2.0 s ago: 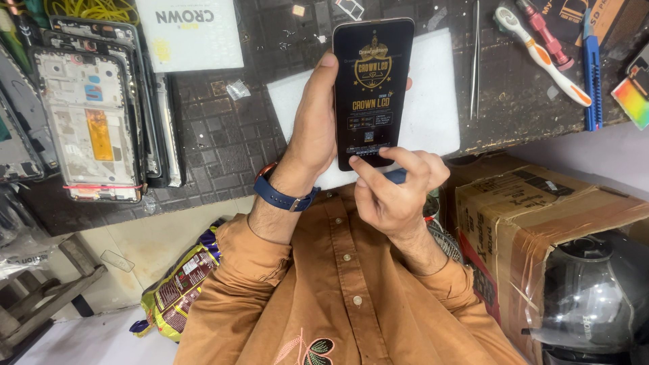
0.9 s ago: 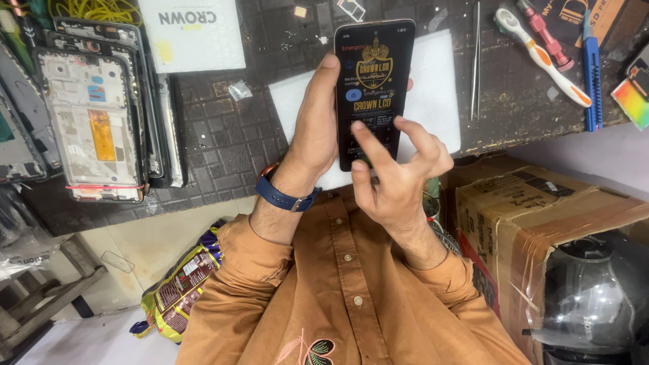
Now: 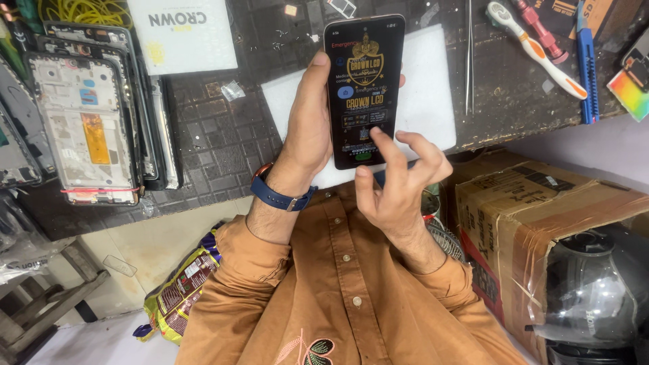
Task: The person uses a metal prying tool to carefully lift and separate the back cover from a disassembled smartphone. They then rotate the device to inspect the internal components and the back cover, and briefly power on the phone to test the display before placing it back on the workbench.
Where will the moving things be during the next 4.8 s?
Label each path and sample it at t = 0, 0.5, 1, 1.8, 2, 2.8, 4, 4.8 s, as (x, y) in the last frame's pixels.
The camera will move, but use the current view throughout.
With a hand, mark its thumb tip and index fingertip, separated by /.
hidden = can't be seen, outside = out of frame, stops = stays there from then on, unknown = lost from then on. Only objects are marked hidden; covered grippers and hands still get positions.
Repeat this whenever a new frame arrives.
left hand: (320, 54)/(381, 54) (319, 55)/(381, 55) (319, 54)/(381, 55) (320, 54)/(380, 51) (320, 52)/(379, 50) (320, 53)/(378, 50) (319, 51)/(372, 43) (313, 54)/(377, 53)
right hand: (360, 162)/(377, 131) (343, 172)/(343, 148) (357, 170)/(369, 141) (345, 170)/(354, 131) (345, 169)/(358, 132) (347, 165)/(366, 125) (344, 166)/(351, 129) (372, 148)/(409, 110)

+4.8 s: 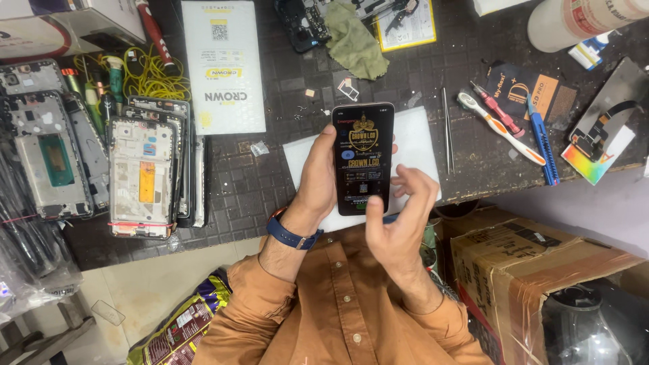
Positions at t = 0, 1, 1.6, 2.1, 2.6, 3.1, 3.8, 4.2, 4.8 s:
smartphone with open back: (363, 159) (387, 174) (374, 170) (369, 173) stops
red precision screwdriver: (497, 109) (497, 109) (497, 109) (497, 109) (497, 109) (497, 109) (497, 109) (480, 107) (451, 117)
left hand: (329, 123)/(377, 124) (271, 151)/(315, 127) (275, 153)/(295, 147) (315, 210)/(276, 181) (313, 201)/(287, 166) stops
right hand: (373, 195)/(402, 166) (397, 183)/(394, 189) (375, 193)/(375, 192) (388, 189)/(410, 163) (395, 178)/(421, 155) (402, 178)/(418, 158) (503, 123)/(506, 121) (507, 121)/(509, 120) (465, 105)/(475, 102)

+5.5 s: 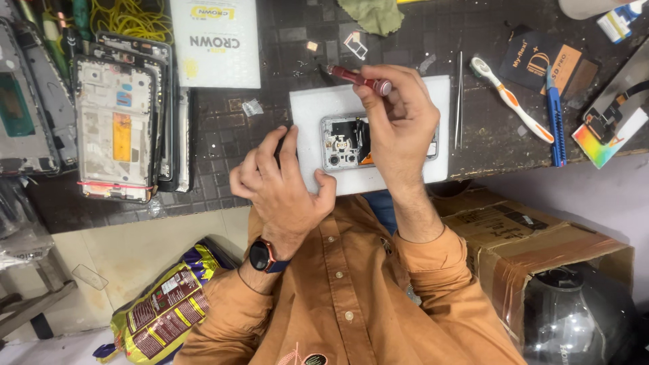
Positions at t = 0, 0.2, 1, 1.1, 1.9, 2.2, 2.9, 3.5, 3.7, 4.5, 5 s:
red precision screwdriver: (357, 78) (357, 80) (429, 142) (427, 142) (406, 129) (406, 129) (372, 168) (365, 174) (382, 175) (379, 172) (375, 168)
left hand: (316, 169)/(292, 129) (316, 170)/(292, 131) (321, 180)/(299, 131) (329, 180)/(307, 129) (332, 179)/(313, 129) (332, 179)/(313, 130) (331, 179)/(314, 131) (344, 184)/(324, 120) (349, 180)/(330, 116) (347, 176)/(326, 113) (347, 176)/(325, 113)
right hand: (362, 87)/(366, 71) (365, 88)/(369, 72) (403, 148)/(457, 104) (399, 150)/(452, 107) (386, 132)/(443, 100) (384, 134)/(442, 101) (357, 160)/(393, 157) (364, 175)/(369, 167) (378, 179)/(383, 166) (377, 164)/(402, 156) (368, 165)/(395, 154)

